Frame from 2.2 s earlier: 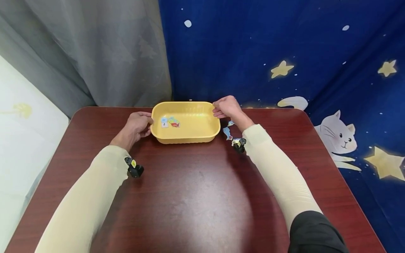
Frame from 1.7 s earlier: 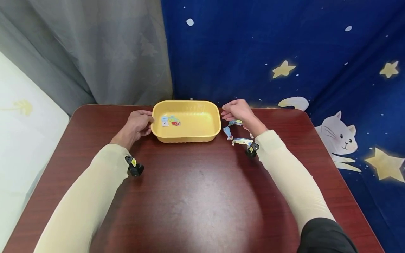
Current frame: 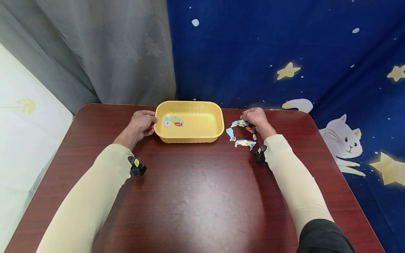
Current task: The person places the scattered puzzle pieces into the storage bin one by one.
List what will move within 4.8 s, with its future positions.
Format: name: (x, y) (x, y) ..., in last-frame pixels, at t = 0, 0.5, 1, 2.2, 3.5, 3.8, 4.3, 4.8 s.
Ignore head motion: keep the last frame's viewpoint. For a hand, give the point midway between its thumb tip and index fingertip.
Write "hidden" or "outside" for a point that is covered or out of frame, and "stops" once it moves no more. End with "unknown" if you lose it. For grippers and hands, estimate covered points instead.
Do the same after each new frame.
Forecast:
blue, green and yellow puzzle piece: (240, 123) (240, 123) (238, 123) (240, 121) (229, 109) (226, 108) (219, 107) (212, 108)
right hand: (239, 117) (239, 119) (237, 121) (239, 120) (229, 109) (225, 109) (219, 108) (212, 108)

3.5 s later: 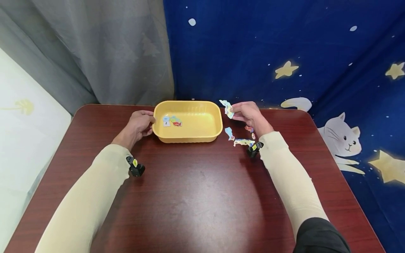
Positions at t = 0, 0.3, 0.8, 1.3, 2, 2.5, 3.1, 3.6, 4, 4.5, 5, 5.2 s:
blue, green and yellow puzzle piece: (227, 108) (224, 107) (217, 106) (210, 107) (199, 110) (194, 112) (190, 116) (188, 118) stops
right hand: (227, 109) (224, 108) (217, 108) (210, 108) (200, 110) (194, 113) (190, 116) (187, 118) stops

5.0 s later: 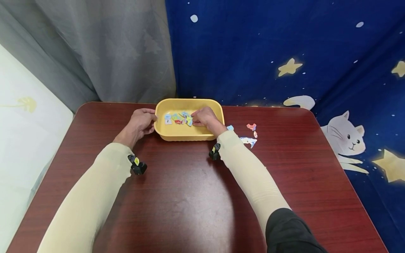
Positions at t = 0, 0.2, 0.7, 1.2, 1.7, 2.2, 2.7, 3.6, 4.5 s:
right hand: (188, 118) (188, 118) (189, 118) (190, 117) (193, 113) (201, 104) (213, 102) (230, 108) (248, 116)

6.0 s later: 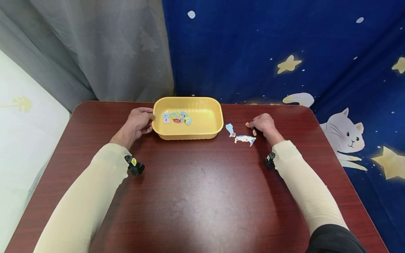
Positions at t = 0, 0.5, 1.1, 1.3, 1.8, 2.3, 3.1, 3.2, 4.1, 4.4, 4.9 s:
red and pink puzzle piece: (249, 125) (248, 125) (248, 123) (247, 122) (245, 115) (240, 111) (230, 107) (228, 107) (216, 105) (211, 105) (205, 105)
right hand: (247, 124) (246, 125) (248, 121) (246, 118) (246, 112) (241, 108) (231, 104) (229, 103) (214, 102) (211, 102) (204, 102)

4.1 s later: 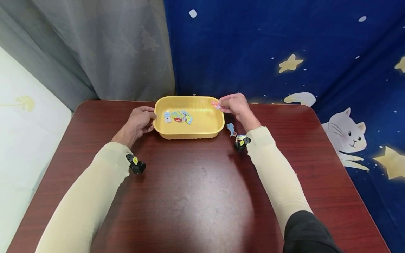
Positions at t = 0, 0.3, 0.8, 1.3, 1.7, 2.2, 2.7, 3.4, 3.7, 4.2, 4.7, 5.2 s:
red and pink puzzle piece: (217, 105) (212, 104) (206, 104) (201, 105) (198, 106) (195, 108) (194, 111) stops
right hand: (215, 102) (212, 101) (206, 101) (201, 101) (198, 104) (195, 106) (194, 108) (193, 108) (193, 108) (193, 108) (195, 107) (200, 95)

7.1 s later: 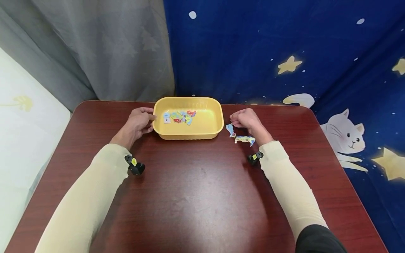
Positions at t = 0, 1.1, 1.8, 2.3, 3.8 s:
light blue puzzle piece: (230, 130) (231, 132) (231, 130) (233, 127) (235, 120)
right hand: (228, 118) (225, 127) (225, 126) (227, 120) (232, 118)

